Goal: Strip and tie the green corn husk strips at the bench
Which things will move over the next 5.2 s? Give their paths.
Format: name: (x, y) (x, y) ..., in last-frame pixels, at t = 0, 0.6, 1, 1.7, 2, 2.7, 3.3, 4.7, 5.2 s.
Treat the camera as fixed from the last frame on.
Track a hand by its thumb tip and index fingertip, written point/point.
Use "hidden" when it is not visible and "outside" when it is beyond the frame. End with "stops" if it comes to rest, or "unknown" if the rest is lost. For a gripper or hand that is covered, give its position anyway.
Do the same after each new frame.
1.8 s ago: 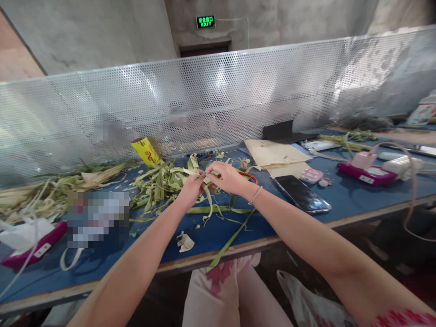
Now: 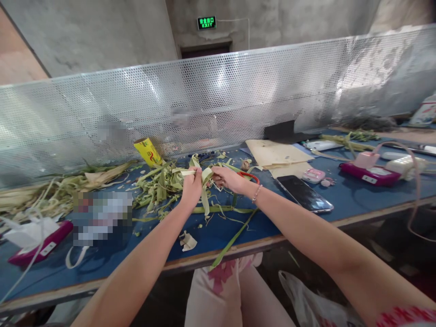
left hand: (201, 168)/(202, 174) (201, 170)/(202, 175) (199, 166)/(199, 170) (203, 168)/(203, 175) (202, 167)/(202, 172) (208, 169)/(207, 174) (195, 163)/(198, 169) (196, 164)/(197, 169) (193, 164)/(192, 170)
right hand: (210, 171)/(216, 175) (210, 170)/(215, 176) (211, 168)/(216, 175) (201, 186)/(206, 183) (206, 175)/(213, 177) (207, 176)/(211, 178) (211, 169)/(213, 173) (218, 176)/(226, 164) (219, 169)/(229, 159)

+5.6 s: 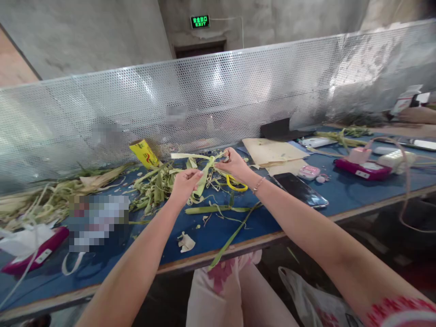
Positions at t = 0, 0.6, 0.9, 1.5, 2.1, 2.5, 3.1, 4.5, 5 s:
pale green corn husk strips with thin tie: (205, 170) (203, 170) (203, 172) (197, 179) (198, 177) (199, 179) (203, 179) stops
left hand: (201, 171)/(200, 175) (202, 175)/(200, 178) (206, 179)/(205, 179) (184, 165)/(188, 174) (181, 163)/(184, 172) (188, 163)/(191, 175) (207, 174)/(203, 176) (205, 175)/(201, 176) (209, 181)/(204, 182)
right hand: (214, 166)/(226, 157) (215, 165)/(226, 158) (214, 168)/(225, 160) (204, 182)/(214, 170) (209, 177)/(219, 165) (203, 186)/(212, 177) (205, 178)/(208, 175) (206, 172)/(208, 170) (205, 175)/(204, 174)

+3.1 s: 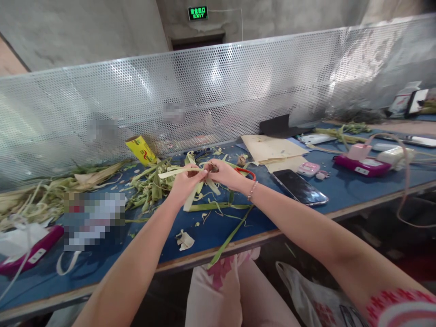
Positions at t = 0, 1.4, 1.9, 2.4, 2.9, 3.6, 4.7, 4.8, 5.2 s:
left hand: (206, 171)/(201, 173) (204, 172)/(200, 173) (208, 178)/(203, 180) (212, 179)/(205, 182) (206, 175)/(202, 178) (199, 170)/(193, 173) (202, 172)/(194, 174) (200, 171)/(192, 174) (198, 171)/(192, 172)
right hand: (204, 176)/(207, 173) (205, 169)/(207, 167) (204, 172)/(203, 171) (207, 165)/(210, 168) (206, 176)/(209, 174) (207, 172)/(208, 172) (207, 172)/(208, 171) (206, 173)/(208, 173) (205, 169)/(203, 170)

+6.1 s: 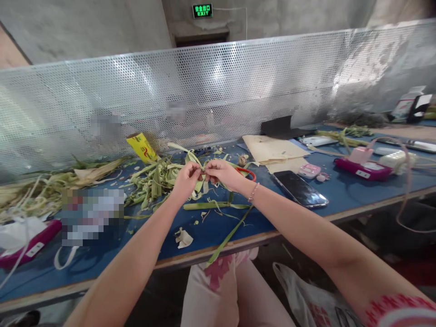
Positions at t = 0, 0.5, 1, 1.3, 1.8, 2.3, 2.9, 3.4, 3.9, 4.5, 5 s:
right hand: (205, 172)/(206, 173) (204, 171)/(206, 173) (205, 169)/(208, 172) (208, 163)/(206, 164) (205, 166)/(201, 165) (205, 171)/(201, 164) (205, 165)/(206, 168) (206, 163)/(210, 169) (209, 161)/(213, 166) (207, 166)/(207, 172) (208, 159)/(207, 161)

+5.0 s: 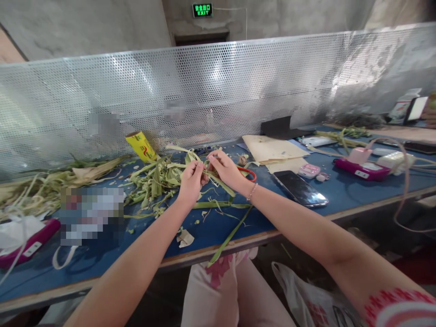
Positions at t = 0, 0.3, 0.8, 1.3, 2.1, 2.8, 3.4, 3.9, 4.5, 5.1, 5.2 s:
right hand: (210, 158)/(208, 160) (214, 158)/(210, 157) (205, 177)/(203, 171) (213, 163)/(208, 165) (213, 161)/(214, 152) (205, 168)/(211, 173) (205, 166)/(208, 170) (204, 167)/(207, 172) (208, 165)/(206, 158) (209, 172)/(204, 173) (208, 173)/(205, 175)

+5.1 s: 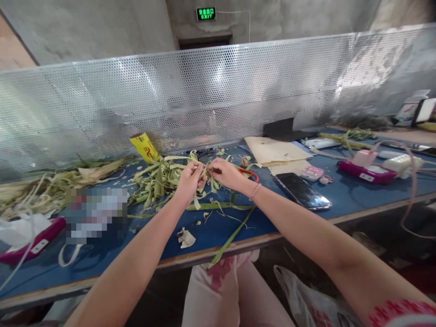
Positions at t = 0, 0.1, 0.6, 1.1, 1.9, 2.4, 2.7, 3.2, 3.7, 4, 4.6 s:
left hand: (205, 164)/(203, 167) (204, 164)/(202, 167) (202, 161)/(203, 169) (211, 170)/(207, 173) (207, 174)/(207, 166) (210, 176)/(208, 169) (215, 175)/(213, 175) (216, 182)/(215, 182) (212, 176)/(206, 174) (209, 171)/(203, 176) (200, 165)/(197, 168)
right hand: (211, 173)/(206, 174) (210, 174)/(207, 176) (203, 176)/(208, 177) (213, 160)/(217, 172) (210, 170)/(209, 169) (210, 173)/(212, 171) (211, 170)/(216, 172) (207, 173)/(207, 173) (212, 159)/(214, 161) (215, 156)/(218, 157) (215, 171)/(207, 172)

